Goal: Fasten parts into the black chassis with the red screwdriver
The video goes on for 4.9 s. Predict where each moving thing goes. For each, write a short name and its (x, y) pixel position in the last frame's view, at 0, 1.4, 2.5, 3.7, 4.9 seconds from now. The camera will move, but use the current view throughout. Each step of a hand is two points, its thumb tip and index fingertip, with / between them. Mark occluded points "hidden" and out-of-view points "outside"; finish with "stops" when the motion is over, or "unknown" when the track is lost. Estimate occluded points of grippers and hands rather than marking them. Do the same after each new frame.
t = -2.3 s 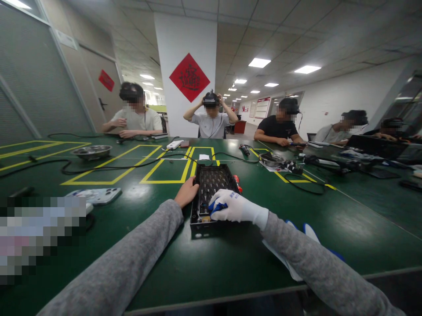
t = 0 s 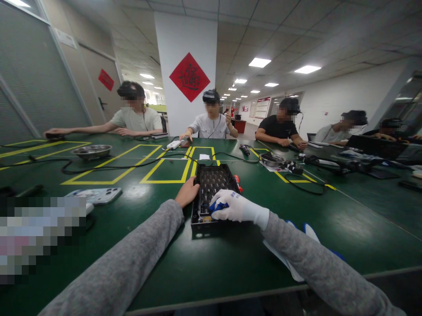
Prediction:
right hand: (214, 217)/(216, 216) (214, 217)/(216, 217) (214, 218)/(217, 216) (214, 218)/(216, 218) (213, 208)/(215, 212)

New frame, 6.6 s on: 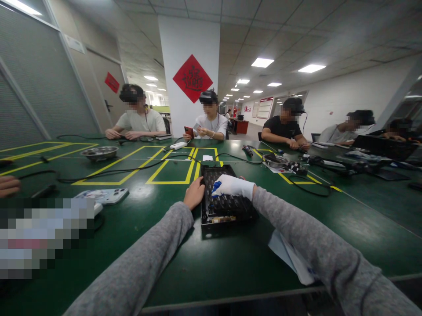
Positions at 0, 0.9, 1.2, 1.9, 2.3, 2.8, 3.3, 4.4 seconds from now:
red and black screwdriver: (243, 182) (243, 182) (243, 182) (253, 192) (232, 168) (233, 174) (228, 175) (227, 179)
left hand: (203, 186)/(204, 177) (202, 186)/(204, 177) (203, 186)/(204, 177) (202, 185)/(204, 177) (211, 183)/(215, 179) (217, 198)/(218, 202) (221, 204)/(221, 206) (220, 206)/(219, 205)
right hand: (216, 196)/(217, 197) (214, 217)/(214, 213) (214, 217)/(214, 211) (246, 187)/(252, 187) (234, 156)/(228, 161) (230, 174)/(226, 169) (227, 178)/(223, 173) (225, 181)/(219, 175)

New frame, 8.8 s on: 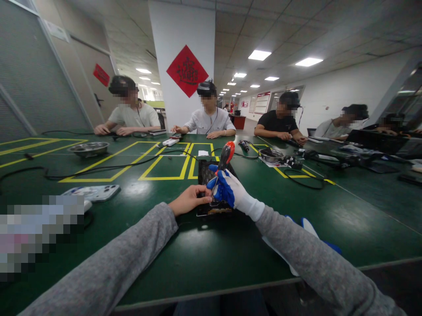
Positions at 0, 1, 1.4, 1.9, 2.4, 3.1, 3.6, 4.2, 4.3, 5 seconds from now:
left hand: (213, 200)/(210, 201) (214, 202)/(209, 202) (214, 200)/(212, 200) (214, 202)/(211, 201) (215, 201)/(214, 202) (214, 198)/(215, 203) (207, 202)/(208, 210) (215, 200)/(210, 197) (216, 202)/(212, 200) (214, 201)/(216, 203)

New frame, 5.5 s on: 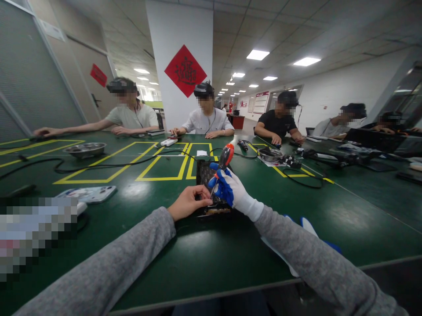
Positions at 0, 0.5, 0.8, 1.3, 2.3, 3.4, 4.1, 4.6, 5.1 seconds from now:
red and black screwdriver: (221, 169) (244, 165) (235, 168) (235, 168) (232, 172) (231, 171) (246, 173) stops
left hand: (213, 202)/(209, 200) (202, 186)/(203, 178) (200, 190)/(202, 180) (204, 193)/(206, 187) (206, 191)/(204, 192) (207, 193)/(205, 192) (212, 199)/(222, 202) stops
right hand: (221, 170)/(214, 166) (239, 162)/(238, 161) (231, 165)/(231, 166) (235, 163)/(231, 165) (227, 168)/(225, 168) (227, 169)/(224, 169) (245, 166)/(239, 170) (238, 169)/(235, 172) (238, 170)/(235, 173)

